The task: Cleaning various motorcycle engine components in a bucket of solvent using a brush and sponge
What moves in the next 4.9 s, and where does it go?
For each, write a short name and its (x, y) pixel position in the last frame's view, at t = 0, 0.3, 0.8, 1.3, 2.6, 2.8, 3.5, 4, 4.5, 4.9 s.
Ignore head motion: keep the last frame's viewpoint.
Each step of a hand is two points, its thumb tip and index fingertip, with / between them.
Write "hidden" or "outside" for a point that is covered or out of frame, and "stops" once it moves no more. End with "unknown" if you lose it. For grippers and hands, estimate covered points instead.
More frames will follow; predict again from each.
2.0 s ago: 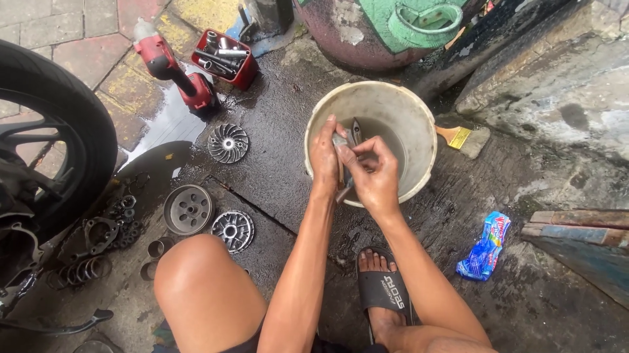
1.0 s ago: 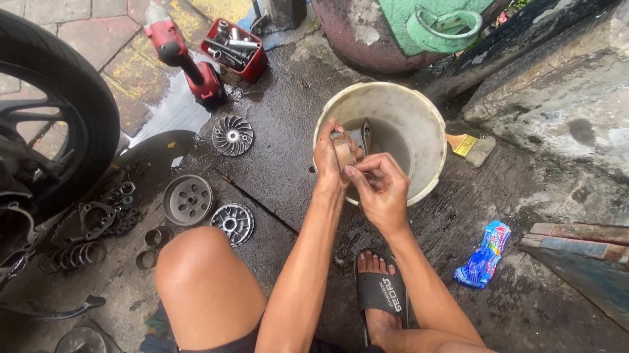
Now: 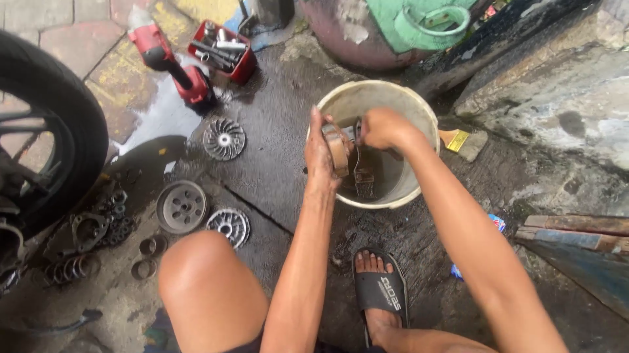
small dark piece of sandpaper: (358, 130) (367, 136) (394, 154) hidden (346, 190) (349, 198) hidden hidden hidden hidden
left hand: (311, 110)/(330, 120) (303, 111)/(329, 122) (312, 113)/(331, 119) (309, 114)/(327, 121) (340, 115)/(341, 116) (334, 115)/(332, 117) (328, 117)/(332, 123) (321, 114)/(332, 119) (320, 115)/(338, 121) (296, 98)/(339, 103)
right hand: (367, 142)/(367, 140) (367, 171)/(370, 164) (335, 143)/(344, 145) (347, 210)/(365, 216) (343, 145)/(351, 151) (338, 161)/(340, 154) (347, 157)/(349, 155) (372, 165)/(377, 165) (335, 143)/(348, 149) (319, 118)/(320, 120)

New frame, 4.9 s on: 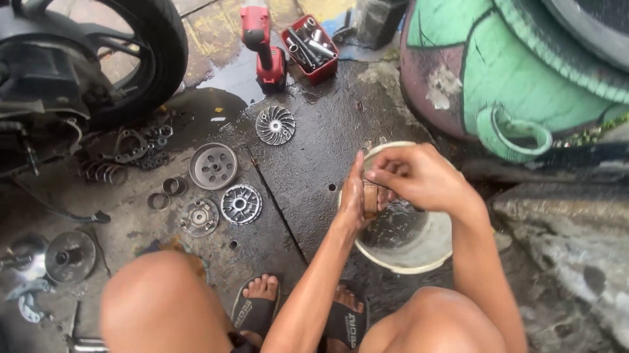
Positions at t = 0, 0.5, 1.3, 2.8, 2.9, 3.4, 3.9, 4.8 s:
left hand: (358, 142)/(392, 164) (364, 161)/(381, 175) (357, 174)/(374, 175) (356, 177)/(371, 180) (353, 181)/(371, 185) (360, 181)/(373, 183) (353, 183)/(369, 187) (358, 182)/(380, 186)
right hand: (369, 177)/(369, 178) (381, 195)/(387, 196) (378, 201)/(388, 203) (370, 217)/(381, 204) (373, 218)/(383, 205) (372, 217)/(379, 217) (375, 213)/(380, 212) (382, 208)/(393, 196)

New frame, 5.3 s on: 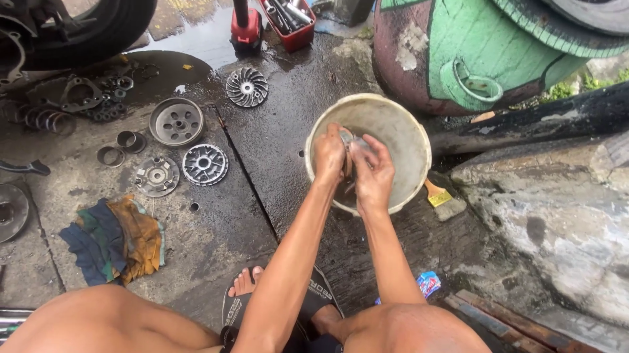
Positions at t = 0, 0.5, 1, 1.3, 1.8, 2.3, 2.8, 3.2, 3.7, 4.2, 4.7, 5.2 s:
curved metal clutch shoe with brown pad: (346, 150) (345, 154) (341, 152) (339, 152) (342, 150) (339, 150) (339, 150) (335, 154) (337, 154) (342, 163) (339, 159) (338, 155)
left hand: (338, 124)/(355, 137) (332, 122)/(351, 136) (330, 127)/(349, 137) (326, 129)/(343, 137) (324, 130)/(339, 134) (324, 131)/(336, 134) (328, 131)/(339, 136) (323, 134)/(337, 140) (325, 133)/(337, 138) (336, 135)/(347, 139) (325, 136)/(337, 140) (329, 137)/(339, 140)
right hand: (354, 147)/(368, 133) (350, 155)/(368, 135) (345, 151)/(365, 134) (343, 151)/(360, 135) (338, 165)/(363, 134) (336, 161)/(362, 132) (337, 163)/(366, 131) (342, 165)/(362, 136) (337, 166)/(358, 134) (351, 151)/(366, 138) (350, 155)/(357, 152) (334, 160)/(345, 145)

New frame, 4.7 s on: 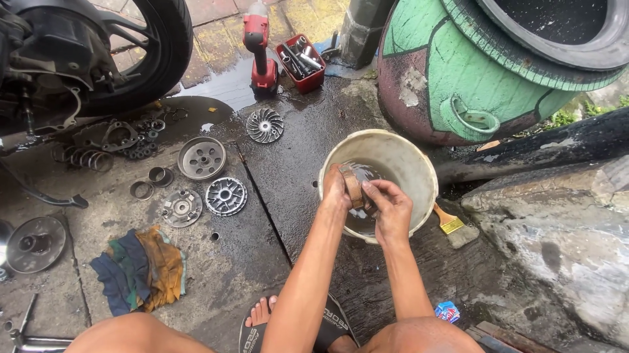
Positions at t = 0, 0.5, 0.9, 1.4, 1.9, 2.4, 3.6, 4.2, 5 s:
small dark piece of sandpaper: (372, 210) (365, 215) (359, 219) (357, 218) (358, 219) (361, 216) hidden (359, 219) hidden
right hand: (363, 184)/(369, 181) (348, 188)/(358, 174) (357, 182)/(362, 177) (354, 185)/(360, 174) (351, 189)/(360, 177) (353, 184)/(357, 180) (348, 196)/(356, 184) (353, 187)/(359, 184) (349, 190)/(356, 185)

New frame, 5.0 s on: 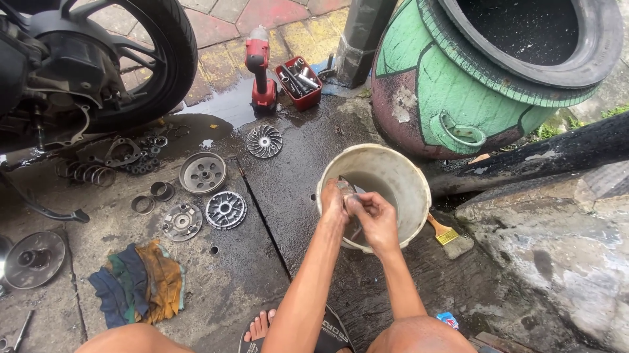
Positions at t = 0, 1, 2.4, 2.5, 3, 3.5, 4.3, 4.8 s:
curved metal clutch shoe with brown pad: (347, 194) (351, 200) (350, 194) (351, 190) (350, 191) (348, 187) (373, 180) (365, 190)
small dark piece of sandpaper: hidden (371, 201) hidden hidden hidden hidden (394, 205) (381, 217)
left hand: (332, 181)/(346, 184) (337, 172)/(351, 181) (333, 171)/(337, 185) (332, 170)/(337, 185) (335, 169)/(338, 181) (337, 168)/(338, 178) (383, 182)/(372, 187) (370, 197)/(367, 183)
right hand: (347, 199)/(353, 195) (363, 176)/(366, 179) (358, 201)/(366, 197) (361, 196)/(369, 196) (364, 187)/(371, 195) (354, 189)/(364, 197) (394, 175)/(400, 181) (384, 191)/(386, 192)

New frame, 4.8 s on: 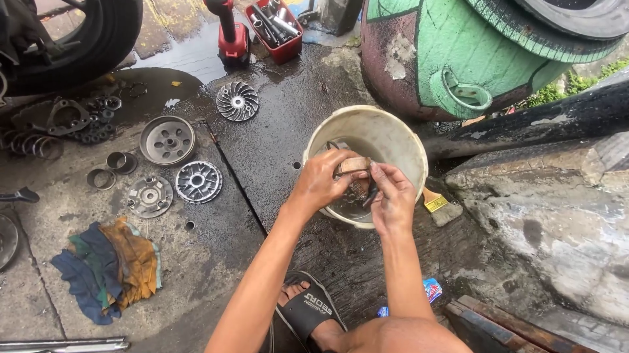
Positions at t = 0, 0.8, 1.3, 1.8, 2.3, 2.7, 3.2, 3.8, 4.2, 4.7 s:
curved metal clutch shoe with brown pad: (353, 166) (351, 167) (352, 170) (349, 164) (342, 155) (344, 157) (347, 164) (345, 168) stops
small dark piece of sandpaper: (371, 194) (380, 179) (382, 178) (381, 179) (394, 201) (390, 209) (379, 179) (376, 174) (377, 177) (378, 184)
left hand: (359, 173)/(356, 157) (339, 177)/(357, 158) (342, 179)/(360, 160) (344, 172)/(360, 153) (347, 161)/(347, 147) (350, 163)/(348, 149) (356, 170)/(355, 154) (342, 174)/(354, 159) stops
right hand: (374, 166)/(376, 165) (363, 162)/(368, 165) (367, 160)/(371, 165) (360, 163)/(367, 167) (412, 160)/(404, 167) (406, 164)/(397, 168) (363, 162)/(368, 162) (358, 160)/(363, 161) (359, 161)/(365, 164) (359, 169)/(365, 172)

